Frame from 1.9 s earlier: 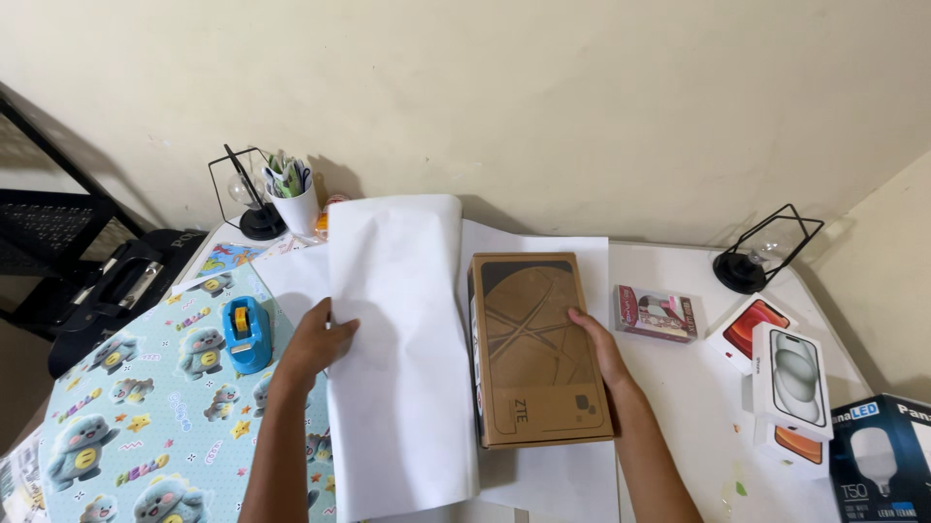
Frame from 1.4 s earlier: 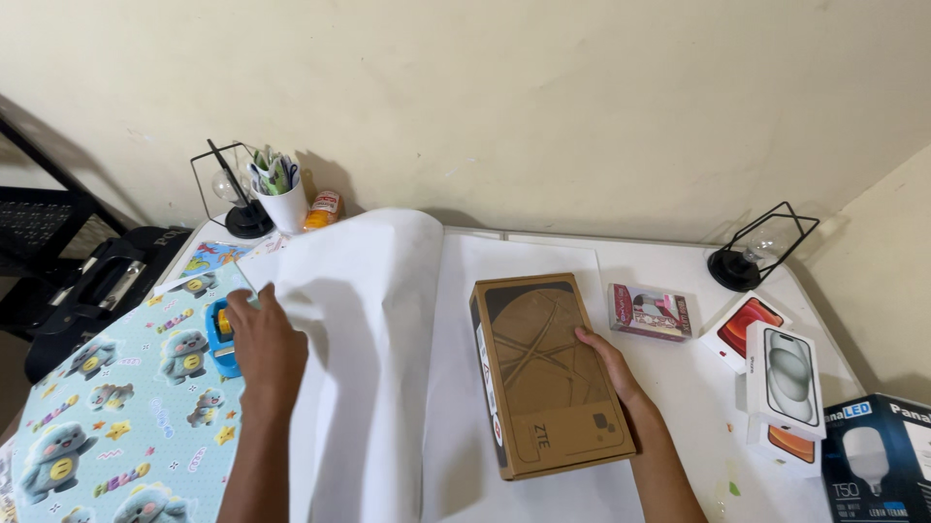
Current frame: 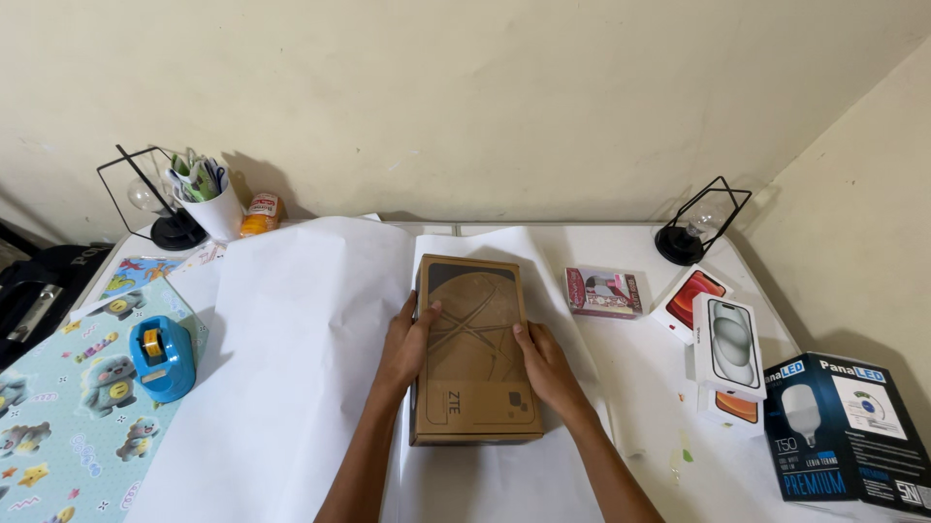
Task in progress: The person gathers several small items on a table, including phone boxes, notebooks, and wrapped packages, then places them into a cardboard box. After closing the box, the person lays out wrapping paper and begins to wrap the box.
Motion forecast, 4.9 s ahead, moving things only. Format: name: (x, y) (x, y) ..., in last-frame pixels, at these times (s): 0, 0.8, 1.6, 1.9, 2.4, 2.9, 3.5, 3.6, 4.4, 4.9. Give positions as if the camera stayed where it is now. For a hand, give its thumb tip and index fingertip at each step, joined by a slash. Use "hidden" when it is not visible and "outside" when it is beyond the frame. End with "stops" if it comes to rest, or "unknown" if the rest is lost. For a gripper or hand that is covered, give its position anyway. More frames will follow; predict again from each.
brown ZTE cardboard box: (474, 349) (468, 357) (468, 357) (468, 357) (482, 360) (479, 357) (478, 358) (478, 359) (486, 359) (490, 362)
white-backed patterned wrapping paper sheet: (371, 381) (392, 365) (392, 334) (391, 337) (387, 366) (387, 366) (387, 375) (388, 376) (380, 376) (390, 375)
small pink package: (602, 291) (616, 300) (635, 266) stops
left hand: (437, 304)/(415, 293) (549, 320)/(564, 291) (578, 306)/(595, 268) (577, 307)/(595, 264) (500, 304)/(503, 285) (479, 339)/(457, 294) (476, 339)/(453, 296) (476, 340)/(453, 297) (482, 340)/(455, 296) (519, 311)/(502, 310)
right hand: (521, 327)/(518, 329) (586, 328)/(584, 300) (608, 306)/(613, 268) (603, 295)/(617, 263) (552, 331)/(573, 302) (553, 329)/(576, 301) (573, 347)/(609, 311) (579, 349)/(605, 317) (516, 309)/(510, 279) (541, 380)/(557, 327)

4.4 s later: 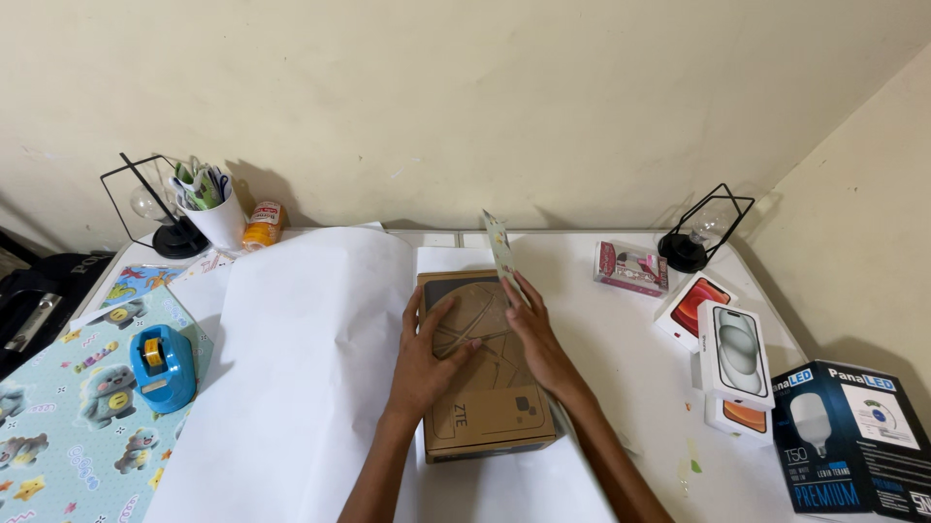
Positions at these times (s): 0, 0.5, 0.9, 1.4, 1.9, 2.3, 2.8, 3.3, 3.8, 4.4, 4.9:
left hand: (479, 344)/(451, 300) (516, 314)/(499, 314) (554, 293)/(538, 302) (514, 298)/(502, 310) (499, 323)/(481, 292) (509, 299)/(506, 268) (494, 278)/(484, 252) (487, 277)/(480, 252) (488, 277)/(482, 252) (446, 305)/(447, 271) (218, 354)/(215, 331)
right hand: (513, 313)/(506, 283) (539, 384)/(554, 331) (578, 408)/(574, 350) (526, 397)/(530, 372) (510, 393)/(505, 350) (508, 390)/(504, 350) (510, 352)/(509, 315) (492, 313)/(499, 277) (487, 425)/(502, 370) (467, 340)/(460, 315) (258, 353)/(242, 317)

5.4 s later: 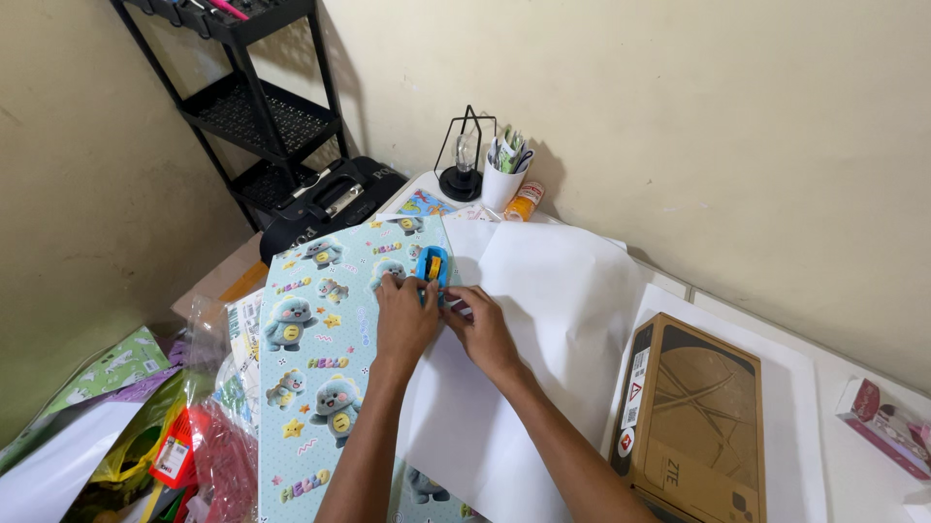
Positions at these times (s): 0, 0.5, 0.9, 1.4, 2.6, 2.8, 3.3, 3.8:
piece of clear tape: hidden hidden hidden (426, 297) (478, 315) (541, 327) (709, 377) (792, 424)
left hand: (433, 286)/(422, 285) (433, 285)/(425, 289) (433, 282)/(424, 293) (427, 295)/(425, 312) (475, 332)/(471, 326) (538, 340)/(536, 333) (683, 397)/(688, 360) (789, 426)/(763, 421)
right hand: (440, 311)/(442, 292) (438, 308)/(447, 294) (438, 306)/(446, 294) (439, 306)/(443, 293) (490, 310)/(476, 312) (553, 324)/(543, 320) (729, 390)/(719, 378) (807, 432)/(805, 416)

